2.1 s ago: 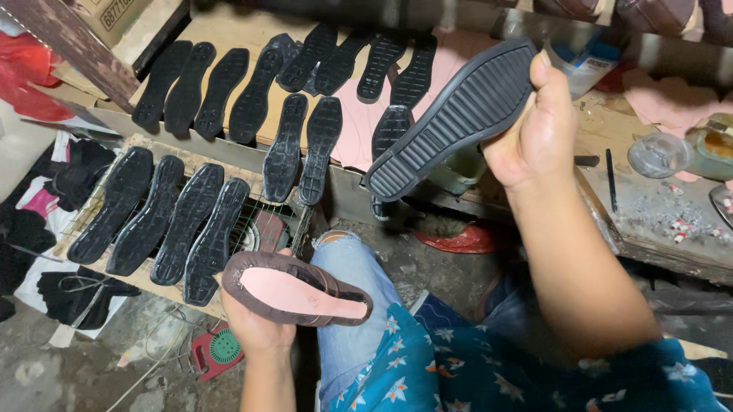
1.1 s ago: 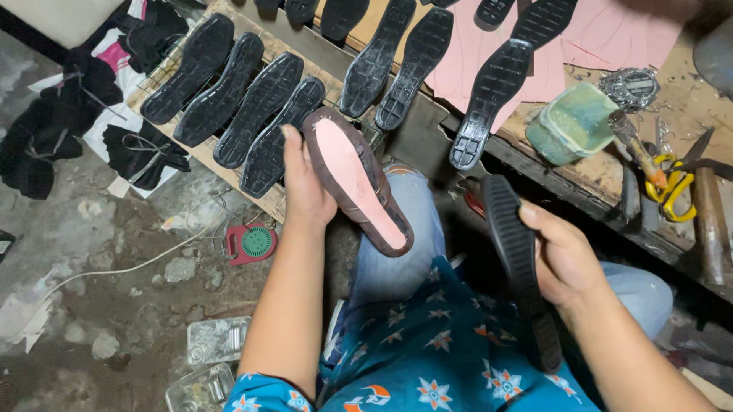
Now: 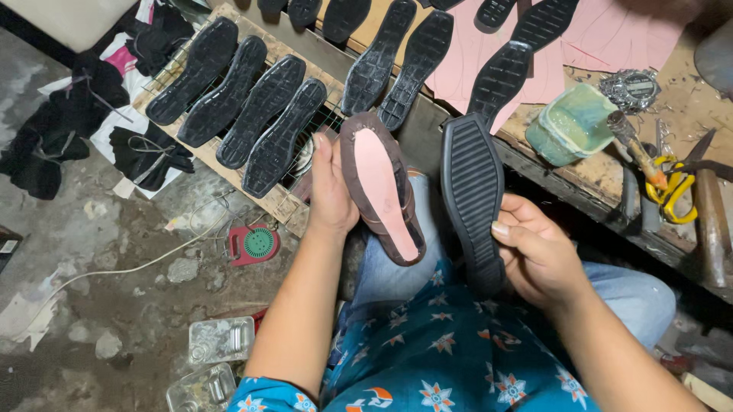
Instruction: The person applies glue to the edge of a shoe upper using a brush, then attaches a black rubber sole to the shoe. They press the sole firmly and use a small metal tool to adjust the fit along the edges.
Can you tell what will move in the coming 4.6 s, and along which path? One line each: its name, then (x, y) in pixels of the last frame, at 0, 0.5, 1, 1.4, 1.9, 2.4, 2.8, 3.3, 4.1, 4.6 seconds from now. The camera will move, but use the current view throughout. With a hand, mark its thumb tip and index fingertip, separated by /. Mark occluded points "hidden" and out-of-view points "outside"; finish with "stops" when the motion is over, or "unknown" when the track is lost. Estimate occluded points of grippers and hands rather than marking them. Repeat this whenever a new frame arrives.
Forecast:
brown shoe upper with pink insole: (381, 187) (387, 196) (382, 171) (376, 167) (384, 204) (379, 202) (371, 194) (397, 172) stops
black ribbed rubber sole: (475, 204) (433, 209) (415, 219) (409, 221) (390, 169) (385, 172) (381, 171) (381, 175) stops
left hand: (316, 136)/(372, 128) (340, 152)/(399, 130) (409, 198)/(403, 152) (403, 188)/(399, 150) (366, 111)/(371, 103) (361, 111)/(366, 103) (366, 120)/(366, 110) (363, 125)/(378, 118) (370, 132)/(378, 122) (374, 134)/(378, 121)
right hand: (499, 228)/(482, 202) (461, 233)/(443, 209) (439, 249)/(426, 228) (436, 256)/(431, 221) (418, 251)/(438, 192) (406, 251)/(426, 197) (401, 254)/(423, 187) (404, 258)/(421, 216) (406, 265)/(424, 228) (407, 265)/(426, 228)

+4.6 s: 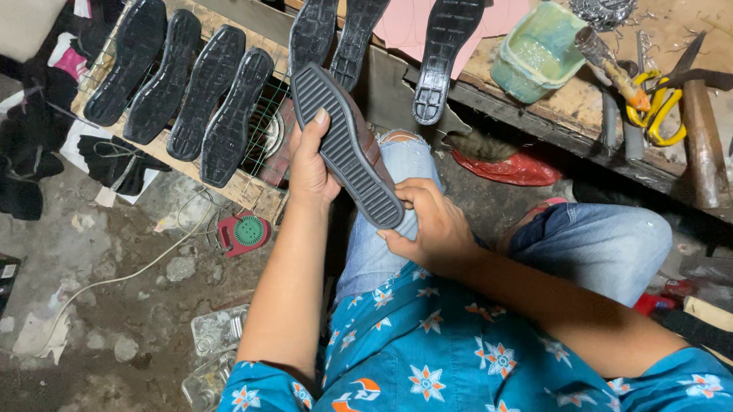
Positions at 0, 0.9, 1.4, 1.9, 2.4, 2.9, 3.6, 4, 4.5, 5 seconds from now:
brown shoe upper with pink insole: (364, 140) (352, 162) (348, 160) (369, 179) (378, 150) (389, 167) (370, 128) (379, 128) (375, 121) (371, 146)
black ribbed rubber sole: (346, 147) (363, 134) (362, 136) (371, 142) (353, 146) (367, 149) (349, 133) (360, 125) (358, 130) (352, 149)
left hand: (324, 101)/(329, 85) (310, 88)/(333, 64) (311, 89)/(333, 68) (369, 157)/(352, 104) (368, 178)/(350, 126) (386, 188)/(359, 122) (367, 148)/(347, 104) (371, 120)/(364, 100) (373, 135)/(353, 104) (366, 162)/(346, 128)
right hand: (385, 235)/(398, 193) (395, 215)/(407, 164) (397, 215)/(408, 165) (394, 222)/(404, 177) (377, 240)/(392, 183) (386, 247)/(399, 143) (389, 243)/(409, 149) (400, 216)/(424, 157) (414, 212)/(431, 160) (501, 146)/(522, 126)

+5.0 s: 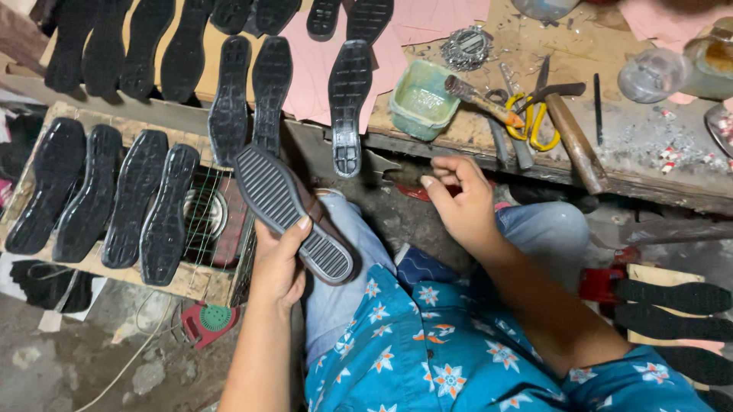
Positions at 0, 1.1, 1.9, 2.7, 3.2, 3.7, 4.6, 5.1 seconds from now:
brown shoe upper with pink insole: (309, 206) (327, 209) (319, 191) (321, 193) (316, 193) (304, 209) (301, 205) (309, 212)
black ribbed rubber sole: (291, 213) (308, 218) (348, 192) (346, 190) (341, 189) (314, 191) stops
thin brass-colored stick tool: hidden (558, 50) (360, 199) (342, 200) (333, 201) (349, 219) (350, 234) (362, 240)
left hand: (306, 222)/(282, 194) (325, 233)/(299, 197) (370, 210)/(311, 177) (365, 204)/(312, 171) (362, 204)/(312, 174) (330, 192)/(300, 182) (326, 186)/(298, 178) (321, 186)/(294, 179)
right hand: (424, 179)/(436, 157) (547, 62)/(557, 37) (366, 205)/(363, 196) (339, 206)/(343, 198) (328, 205)/(331, 196) (352, 224)/(350, 215) (348, 242)/(353, 236) (361, 244)/(363, 239)

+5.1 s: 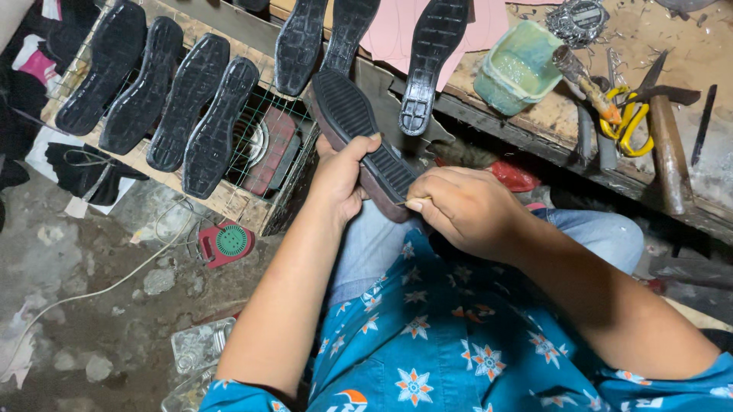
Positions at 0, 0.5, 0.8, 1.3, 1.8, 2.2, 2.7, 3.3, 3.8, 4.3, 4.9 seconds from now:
brown shoe upper with pink insole: (355, 162) (356, 167) (357, 170) (355, 174) (369, 157) (359, 152) (362, 152) (395, 155) (403, 162) (392, 163) (366, 170)
black ribbed rubber sole: (362, 137) (362, 139) (360, 139) (357, 142) (363, 150) (387, 157) (383, 190) (405, 188) (415, 189) (407, 196) (381, 205)
thin brass-colored stick tool: (415, 203) (423, 207) (420, 210) (443, 205) (446, 181) (455, 180) (469, 180) (491, 178) (461, 191) (463, 191) (445, 193)
left hand: (376, 139)/(346, 125) (372, 141)/(347, 126) (370, 140)/(347, 125) (367, 143)/(345, 122) (377, 164)/(348, 121) (395, 197)/(366, 117) (394, 181)/(371, 132) (421, 183)/(406, 138) (430, 190)/(415, 145) (419, 191)/(401, 146) (393, 195)/(374, 151)
right hand: (413, 207)/(416, 202) (427, 213)/(424, 204) (428, 217)/(423, 207) (443, 206)/(439, 199) (439, 182)/(423, 174) (401, 157)/(411, 99) (397, 199)/(407, 139) (506, 201)/(493, 177) (465, 204)/(459, 188) (465, 202)/(458, 188) (447, 208)/(443, 194)

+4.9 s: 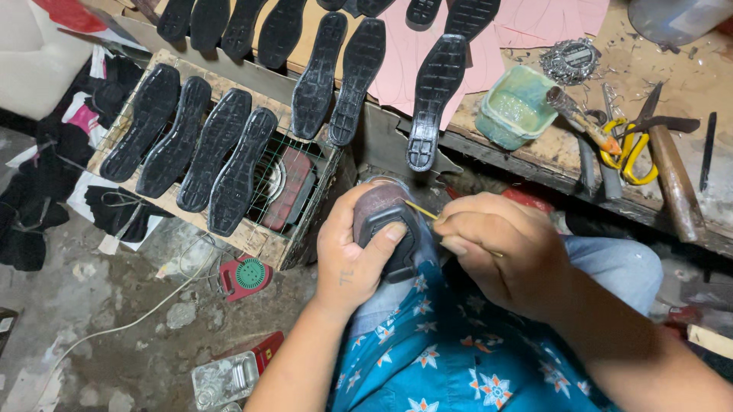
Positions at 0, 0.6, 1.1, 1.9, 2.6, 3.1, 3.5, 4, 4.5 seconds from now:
brown shoe upper with pink insole: (376, 206) (364, 205) (351, 200) (345, 207) (343, 209) (342, 209) (345, 202) (398, 172) (414, 162)
black ribbed rubber sole: (391, 238) (378, 240) (355, 236) (337, 233) (331, 230) (324, 230) (339, 226) (422, 189) (437, 170)
thin brass-colored stick tool: (449, 227) (407, 229) (382, 231) (378, 244) (375, 248) (383, 252) (403, 229) (458, 197) (449, 194)
left hand: (401, 229)/(383, 188) (380, 228)/(361, 193) (344, 221)/(328, 190) (308, 212)/(299, 187) (288, 208)/(286, 185) (273, 196)/(278, 181) (297, 193)/(293, 170) (430, 181)/(409, 134) (432, 185)/(424, 130)
right hand: (452, 240)/(447, 228) (426, 265)/(414, 250) (405, 274)/(386, 250) (391, 282)/(380, 260) (388, 285)/(378, 265) (393, 282)/(385, 265) (408, 248)/(400, 232) (465, 204)/(461, 193) (446, 200)/(446, 188)

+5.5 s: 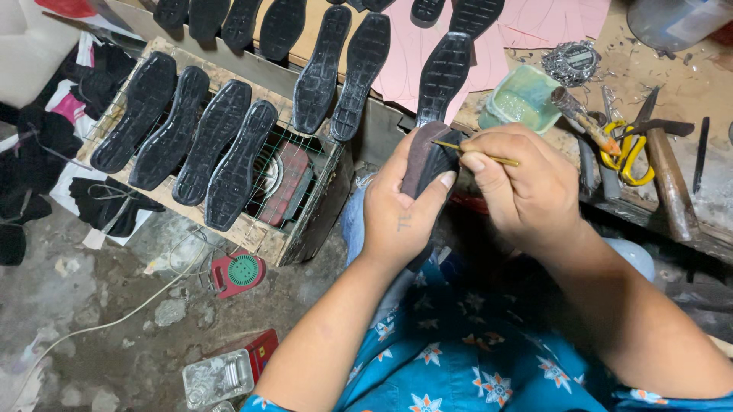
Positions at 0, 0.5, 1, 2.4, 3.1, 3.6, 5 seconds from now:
brown shoe upper with pink insole: (419, 158) (418, 157) (408, 161) (425, 162) (423, 161) (423, 159) (376, 209)
black ribbed rubber sole: (440, 167) (437, 167) (430, 187) (444, 173) (444, 172) (443, 170) (402, 157)
thin brass-colored stick tool: (475, 153) (470, 155) hidden (451, 179) (461, 160) (470, 146) hidden
left hand: (447, 176)/(434, 127) (446, 176)/(434, 127) (440, 180)/(426, 132) (441, 204)/(424, 157) (440, 203)/(421, 155) (438, 202)/(418, 156) (305, 167)/(357, 141)
right hand: (473, 155)/(476, 148) (469, 158)/(471, 152) (497, 140)/(487, 117) (449, 186)/(449, 179) (459, 165)/(459, 157) (470, 147)/(471, 144) (463, 189)/(466, 149)

